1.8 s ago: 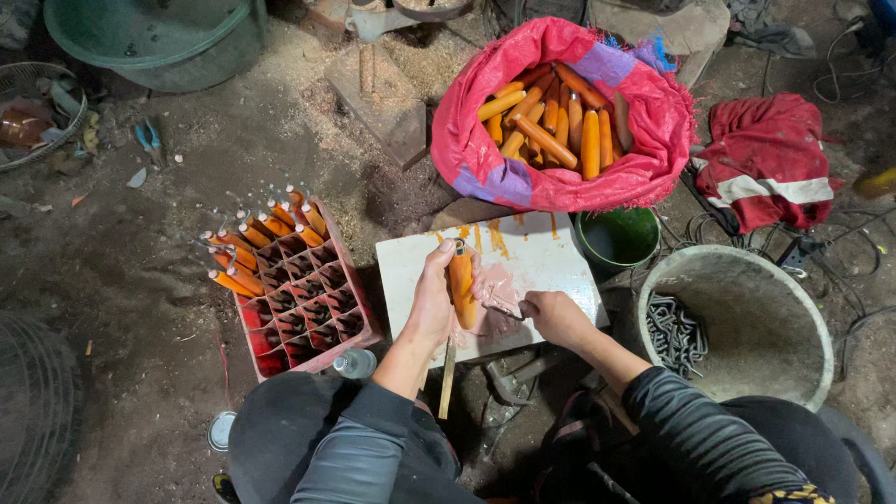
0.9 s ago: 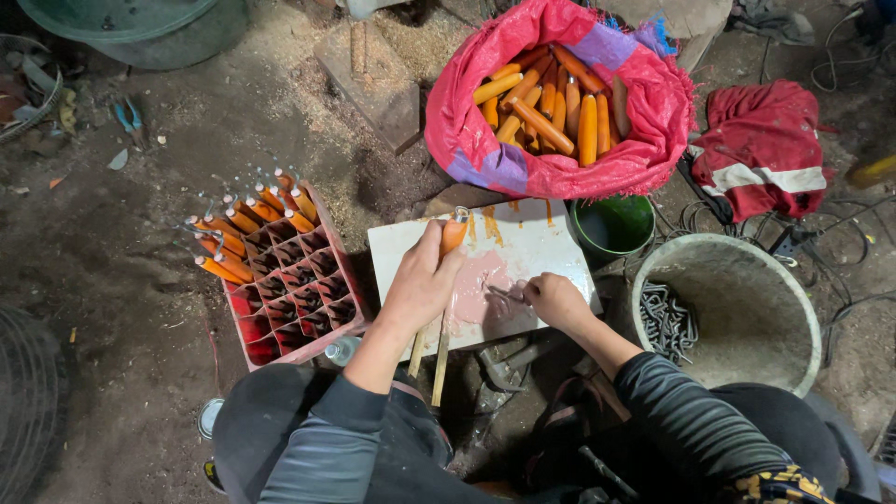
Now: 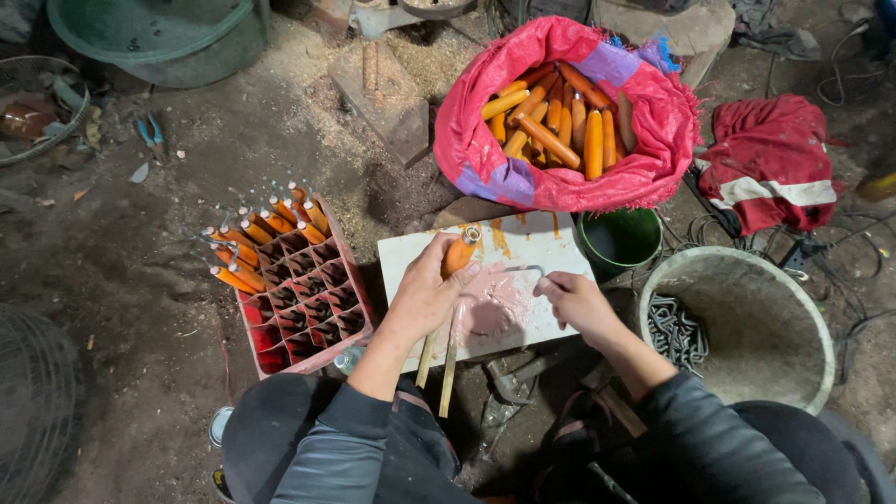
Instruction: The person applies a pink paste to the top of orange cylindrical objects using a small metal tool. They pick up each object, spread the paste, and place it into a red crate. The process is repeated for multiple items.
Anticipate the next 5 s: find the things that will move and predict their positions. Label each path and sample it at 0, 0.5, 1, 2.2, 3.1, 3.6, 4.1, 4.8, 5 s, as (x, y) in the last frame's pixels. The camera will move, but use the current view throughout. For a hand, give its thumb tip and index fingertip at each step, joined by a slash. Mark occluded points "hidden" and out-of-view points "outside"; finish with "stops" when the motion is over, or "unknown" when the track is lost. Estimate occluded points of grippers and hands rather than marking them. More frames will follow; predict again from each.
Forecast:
orange wooden handle: (458, 258) (451, 273) (467, 273) (470, 317) (472, 327) (468, 330) (451, 333) (437, 296) (440, 280)
bent metal hook: (528, 269) (557, 248) (561, 244) (528, 296) (510, 324) (527, 321) (515, 316) (573, 275) (557, 255)
left hand: (477, 267)/(461, 244) (474, 262)/(466, 253) (486, 284)/(474, 266) (487, 333)/(481, 308) (486, 346)/(475, 323) (478, 343)/(481, 325) (459, 325)/(477, 329) (437, 300)/(441, 300) (451, 296)/(454, 270)
right hand: (541, 283)/(536, 297) (582, 263)/(572, 285) (589, 262)/(582, 289) (550, 312)/(563, 312) (509, 339)/(523, 335) (543, 338)/(556, 336) (531, 331)/(549, 332) (589, 292)/(588, 292) (584, 269)/(572, 293)

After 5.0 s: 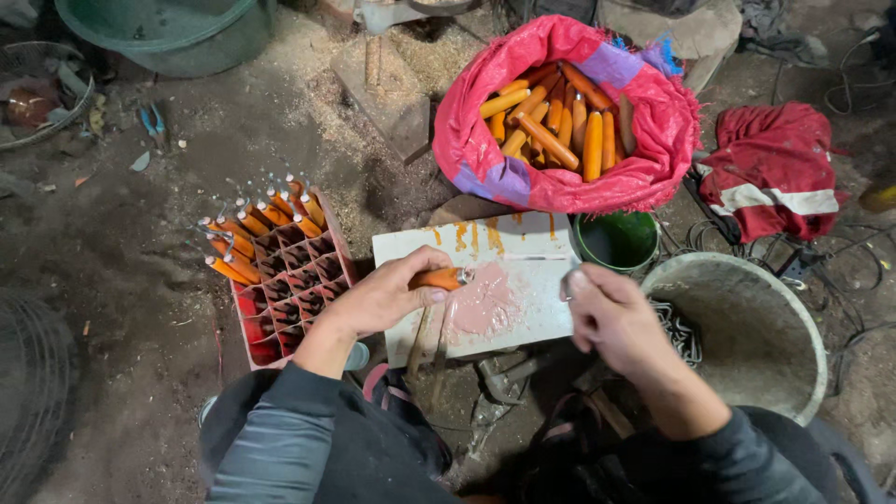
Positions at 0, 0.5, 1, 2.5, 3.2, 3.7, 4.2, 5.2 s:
orange wooden handle: (434, 280) (457, 282) (465, 277) (476, 301) (407, 280) (424, 264) (448, 275) (470, 299)
bent metal hook: (552, 259) (522, 278) (529, 274) (515, 305) (529, 287) (494, 307) (530, 267) (527, 292)
left hand: (444, 296)/(448, 270) (466, 303)/(472, 271) (476, 296)/(472, 266) (475, 315)/(483, 287) (406, 289)/(395, 272) (420, 279)/(413, 261) (450, 291)/(447, 265) (466, 316)/(474, 289)
right hand: (578, 274)/(565, 297) (541, 294)/(533, 318) (544, 294)/(531, 314) (511, 322)/(524, 325) (541, 295)/(540, 298) (515, 314)/(515, 329) (549, 281)/(545, 308) (540, 311)/(557, 316)

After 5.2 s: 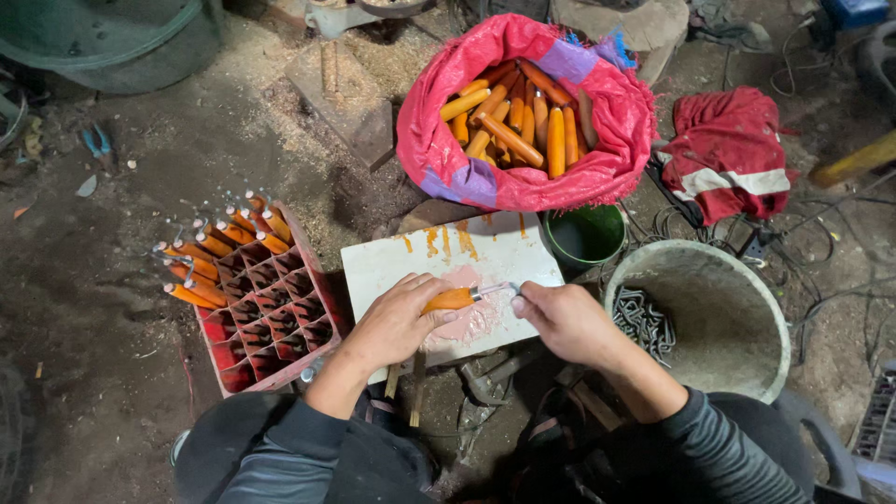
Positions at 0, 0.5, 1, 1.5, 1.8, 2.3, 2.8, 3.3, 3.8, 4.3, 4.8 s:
orange wooden handle: (445, 300) (451, 311) (432, 306) (406, 259) (419, 252) (408, 251) (437, 266) (439, 272) (439, 298) (445, 315) (440, 327)
bent metal hook: (501, 287) (490, 311) (496, 289) (492, 281) (475, 293) (485, 279) (501, 254) (510, 260) (499, 284) (489, 309) (484, 323)
left hand: (443, 317)/(448, 289) (445, 330)/(453, 301) (431, 321)/(438, 298) (415, 270)/(395, 246) (419, 271)/(403, 251) (416, 263)/(401, 242) (448, 280)/(437, 254) (448, 285)/(439, 256) (445, 311)/(445, 288) (452, 326)/(454, 305) (456, 342)/(456, 319)
right hand: (516, 305)/(533, 308) (489, 325)/(506, 326) (515, 308)/(526, 311) (503, 286)/(511, 295) (493, 304)/(495, 303) (504, 288)/(506, 306) (525, 270)/(524, 299) (531, 275)/(527, 299) (515, 301)/(529, 304) (493, 326)/(508, 324) (495, 336)/(501, 328)

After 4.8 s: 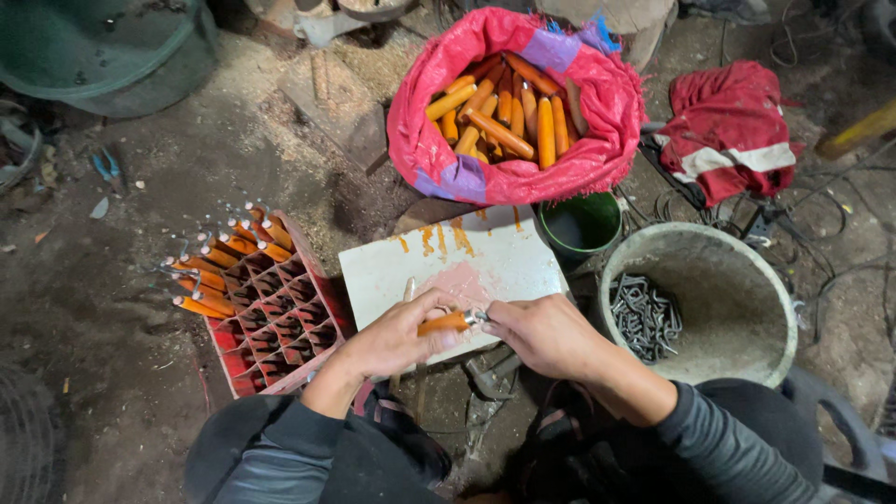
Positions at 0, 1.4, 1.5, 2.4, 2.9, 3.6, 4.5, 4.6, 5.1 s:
orange wooden handle: (440, 325) (422, 364) (420, 368) (452, 325) (474, 297) (464, 304) (450, 309) (450, 311) (450, 332)
bent metal hook: (482, 318) (485, 336) (486, 344) (460, 263) (446, 219) (433, 226) (425, 247) (424, 253) (420, 270)
left hand: (456, 338)/(456, 316) (454, 356)/(468, 336) (455, 364)/(460, 356) (454, 293)/(474, 294) (464, 273)/(447, 255) (437, 275)/(412, 237) (477, 308)/(445, 248) (480, 313)/(441, 250) (474, 326)/(439, 286)
right hand: (493, 331)/(499, 323) (502, 351)/(508, 340) (501, 355)/(511, 345) (514, 283)/(527, 223) (462, 311)/(463, 309) (452, 317)/(449, 302) (440, 354)/(436, 339) (450, 358)/(439, 338) (443, 371)/(446, 370)

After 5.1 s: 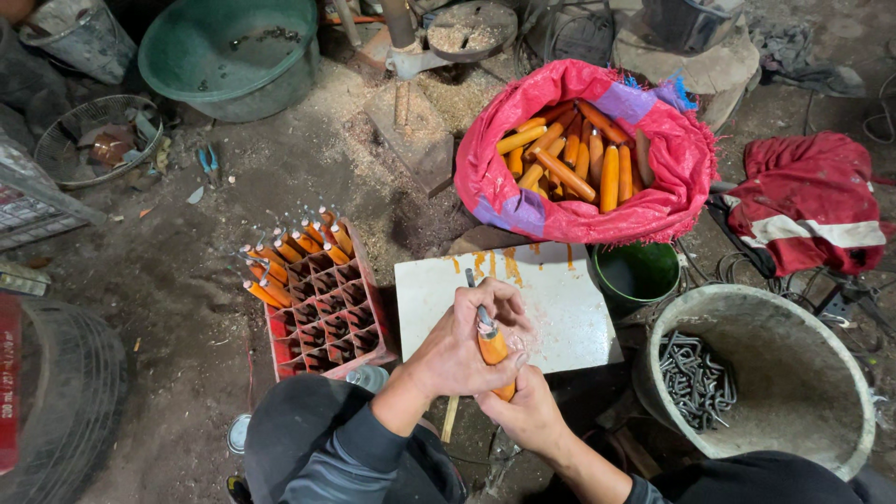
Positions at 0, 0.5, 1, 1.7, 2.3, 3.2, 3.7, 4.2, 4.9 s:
orange wooden handle: (496, 356) (492, 353) (438, 308) (423, 300) (458, 305) (491, 336) (500, 306) (502, 332) (499, 346)
bent metal hook: (475, 291) (472, 279) (413, 225) (405, 217) (459, 224) (518, 257) (508, 254) (520, 254) (527, 259)
flat wooden spreading stick: (451, 417) (451, 417) (451, 417) (491, 360) (529, 353) (549, 314) (572, 310) (574, 312) (558, 310)
left hand: (522, 353)/(494, 308) (520, 340)/(495, 304) (435, 293)/(439, 282) (423, 275)/(429, 269) (448, 272)/(464, 275) (488, 301)/(506, 310) (504, 311)/(502, 285) (506, 313)/(513, 299) (499, 311)/(515, 308)
right hand: (482, 394)/(485, 394) (477, 389)/(480, 367) (502, 339)/(507, 329) (524, 377)/(526, 371) (553, 370)/(555, 360) (562, 345)/(560, 328) (578, 343)/(573, 324) (582, 340)/(581, 321) (579, 336)/(579, 313)

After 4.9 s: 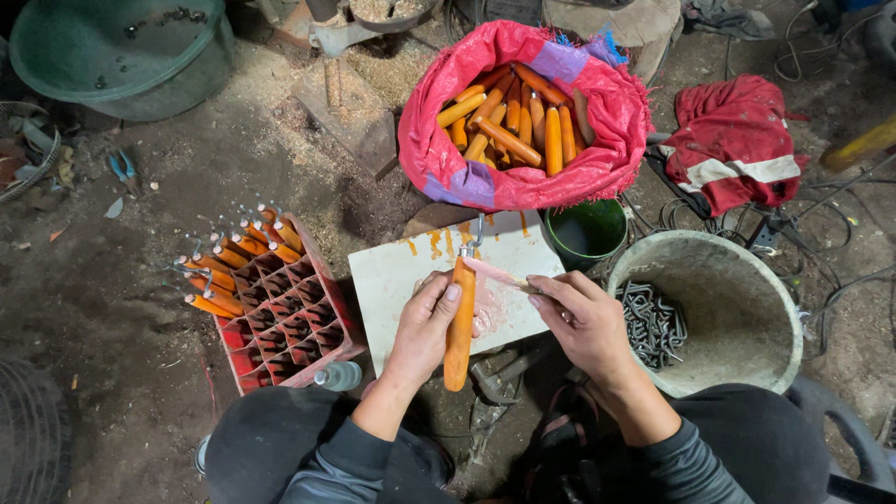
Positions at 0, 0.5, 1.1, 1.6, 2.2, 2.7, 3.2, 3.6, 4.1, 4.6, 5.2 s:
orange wooden handle: (459, 322) (453, 324) (451, 328) (452, 327) (450, 329) (458, 330) (447, 324) (450, 325) (435, 307) (429, 291) (445, 291)
bent metal hook: (477, 231) (474, 233) (474, 237) (473, 237) (472, 241) (473, 243) (460, 241) (470, 237) (435, 219) (403, 211) (419, 218)
flat wooden spreading stick: (507, 279) (505, 276) (501, 278) (505, 282) (498, 283) (497, 284) (493, 286) (501, 284) (516, 280) (487, 319) (486, 306)
left hand: (455, 287)/(471, 282) (445, 284)/(464, 285) (442, 284)/(464, 286) (443, 284)/(466, 284) (443, 283)/(463, 288) (446, 284)/(469, 291) (436, 279)/(459, 288) (439, 281)/(463, 284) (422, 271)/(437, 264) (414, 271)/(420, 252) (424, 275)/(435, 257)
right hand: (536, 301)/(533, 279) (545, 299)/(534, 282) (528, 303)/(519, 286) (532, 310)/(527, 290) (523, 311)/(516, 288) (525, 303)/(522, 288) (530, 315)/(516, 296) (530, 311)/(522, 291) (538, 304)/(534, 284) (511, 333)/(508, 320) (570, 234)/(572, 233)

